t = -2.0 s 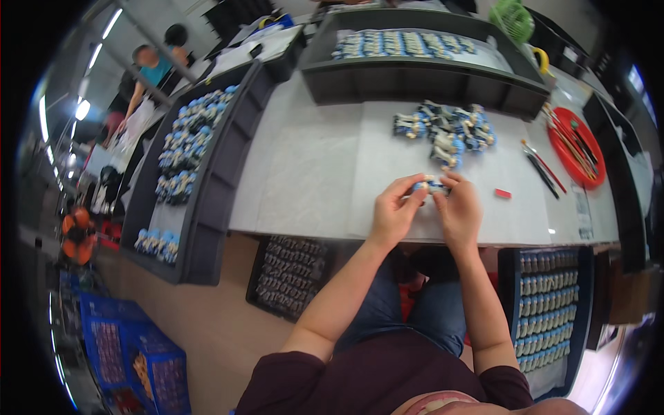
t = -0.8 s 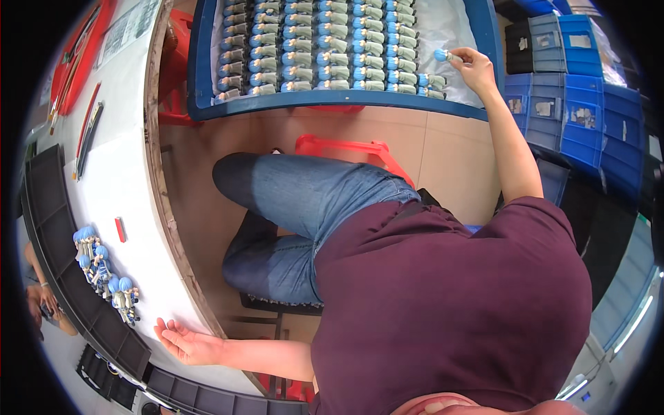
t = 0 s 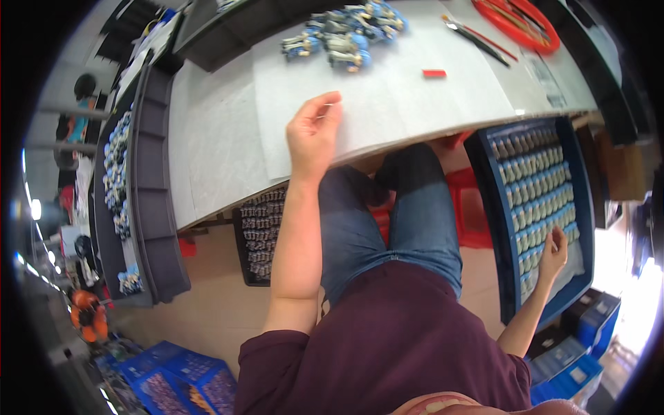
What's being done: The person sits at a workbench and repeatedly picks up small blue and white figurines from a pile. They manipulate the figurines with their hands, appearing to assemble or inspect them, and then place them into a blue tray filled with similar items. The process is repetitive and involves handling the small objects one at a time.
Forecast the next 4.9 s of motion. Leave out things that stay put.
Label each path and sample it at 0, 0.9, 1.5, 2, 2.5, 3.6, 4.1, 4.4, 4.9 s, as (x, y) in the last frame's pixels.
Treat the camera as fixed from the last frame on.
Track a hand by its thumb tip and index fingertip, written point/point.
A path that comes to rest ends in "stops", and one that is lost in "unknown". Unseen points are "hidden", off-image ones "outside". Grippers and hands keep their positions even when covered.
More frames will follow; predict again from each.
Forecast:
blue-haired figurine: (300, 50) (306, 41) (324, 83) (306, 107) (315, 103) (313, 104) (325, 104) (326, 102) (320, 101)
left hand: (336, 107)/(337, 95) (311, 61)/(312, 41) (327, 72)/(321, 63) (301, 96)/(302, 84) (306, 94)/(307, 83) (305, 92)/(307, 83) (314, 102)/(311, 88) stops
right hand: (548, 235)/(555, 227) (346, 102)/(343, 93) (347, 96)/(345, 90) (319, 109)/(318, 98) (329, 109)/(323, 97) (328, 108)/(326, 101) (350, 112)/(349, 102) (355, 111)/(356, 102) (342, 109)/(342, 100)

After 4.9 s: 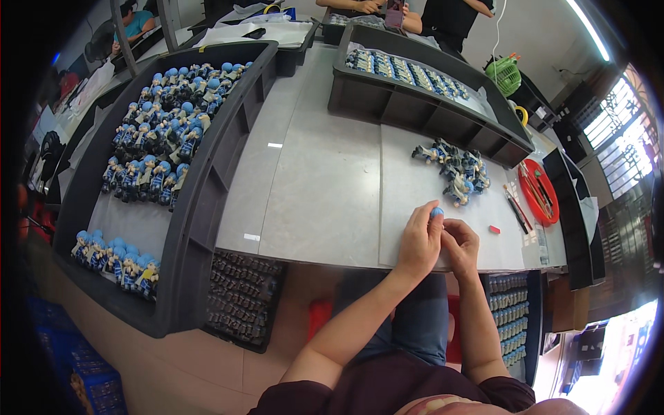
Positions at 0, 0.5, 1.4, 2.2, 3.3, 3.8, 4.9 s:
blue-haired figurine: (437, 218) (425, 216) hidden (432, 210) (433, 204) (434, 205) (442, 207)
left hand: (439, 215)/(434, 203) (427, 204)/(422, 195) (425, 210)/(422, 203) (432, 194)/(427, 182) (432, 184)/(432, 180) (432, 187)/(432, 182) (441, 189)/(439, 185)
right hand: (441, 230)/(440, 223) (454, 214)/(452, 203) (412, 204)/(405, 183) (447, 218)/(437, 208) (453, 215)/(441, 209) (448, 216)/(437, 211) (442, 224)/(448, 207)

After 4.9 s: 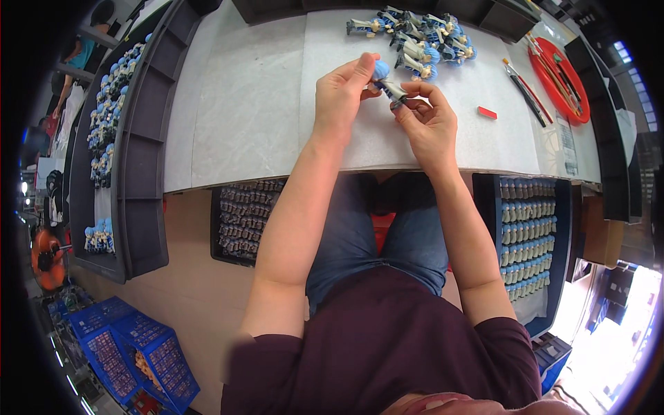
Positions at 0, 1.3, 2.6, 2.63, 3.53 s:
left hand: (372, 61)/(377, 57) (381, 71)/(391, 62) (375, 72)/(385, 63) (374, 72)/(385, 62) (389, 64)/(392, 70)
right hand: (394, 107)/(401, 84) (397, 103)/(416, 78) (392, 108)/(414, 79) (392, 108)/(414, 79) (405, 97)/(409, 84)

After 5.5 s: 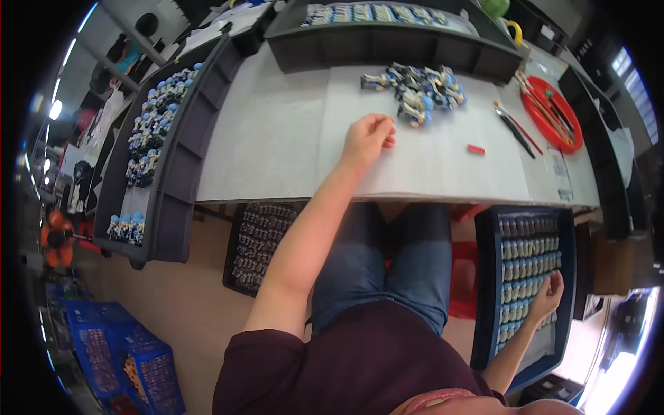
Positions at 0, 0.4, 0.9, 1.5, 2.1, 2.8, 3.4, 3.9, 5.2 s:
left hand: (391, 122)/(395, 123) (398, 122)/(400, 121) (484, 157)/(487, 149) (435, 157)/(437, 151) (442, 167)/(449, 162) (442, 166)/(451, 159) (419, 182)/(420, 177) (304, 169)/(307, 162) (339, 79)/(335, 65)
right hand: (547, 288)/(555, 282) (435, 153)/(435, 135) (433, 147)/(435, 136) (290, 353)/(266, 316) (374, 283)/(281, 265) (408, 322)/(281, 327) (312, 380)/(212, 352) (456, 175)/(439, 179) (425, 154)/(424, 146)

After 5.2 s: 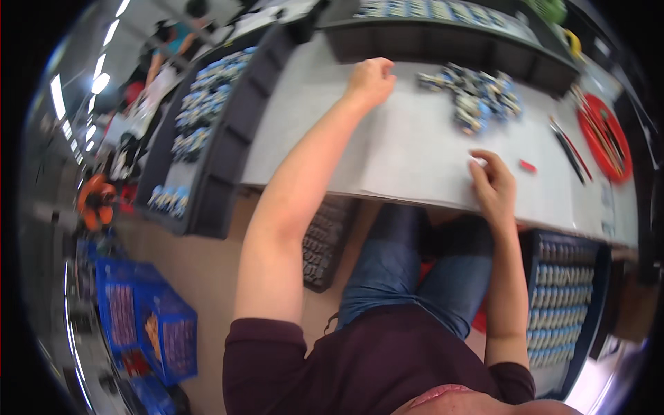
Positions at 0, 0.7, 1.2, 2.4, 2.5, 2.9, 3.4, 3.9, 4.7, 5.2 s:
blue-haired figurine: (435, 80) (426, 82) (456, 149) (447, 148) (448, 146) (446, 146) (447, 148) (447, 149) (448, 150) (573, 276)
left hand: (389, 76)/(386, 61) (427, 86)/(429, 73) (453, 135)/(456, 122) (434, 127)/(444, 127) (435, 129)/(444, 127) (434, 136)/(439, 123) (433, 139)/(441, 122) (436, 141)/(443, 124) (434, 146)/(440, 120) (408, 120)/(419, 116)
right hand: (473, 165)/(473, 156) (476, 162)/(476, 154) (470, 155)/(471, 141) (450, 167)/(454, 148) (451, 169)/(458, 150) (448, 167)/(462, 146) (447, 168)/(464, 145) (446, 173)/(466, 144) (445, 168)/(462, 146) (567, 291)/(576, 289)

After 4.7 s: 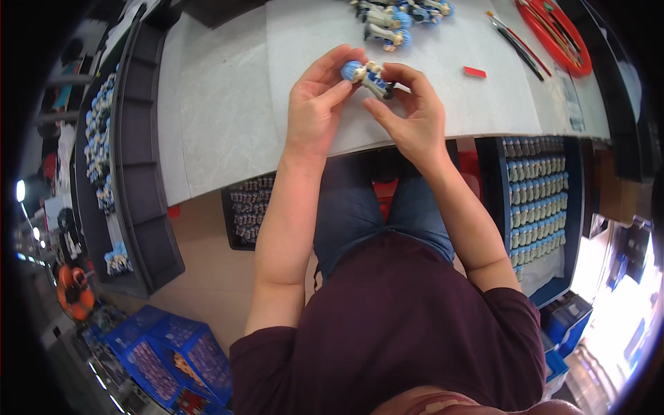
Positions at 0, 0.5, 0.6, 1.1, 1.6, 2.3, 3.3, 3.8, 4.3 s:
blue-haired figurine: (367, 79) (550, 176) (556, 231) (520, 267) hidden hidden hidden hidden hidden
left hand: (349, 80)/(346, 46) (305, 61)/(318, 49) (302, 63)/(313, 51) (299, 61)/(309, 49) (363, 81)/(365, 69) (385, 95)/(391, 84) (403, 100)/(368, 43) (397, 91)/(360, 40) (394, 93)/(358, 40)
right hand: (371, 100)/(384, 67) (548, 193)/(556, 189) (552, 235)/(558, 234) (520, 271)/(524, 269) (547, 235)/(554, 231) (458, 116)/(461, 89) outside outside/(404, 3) outside

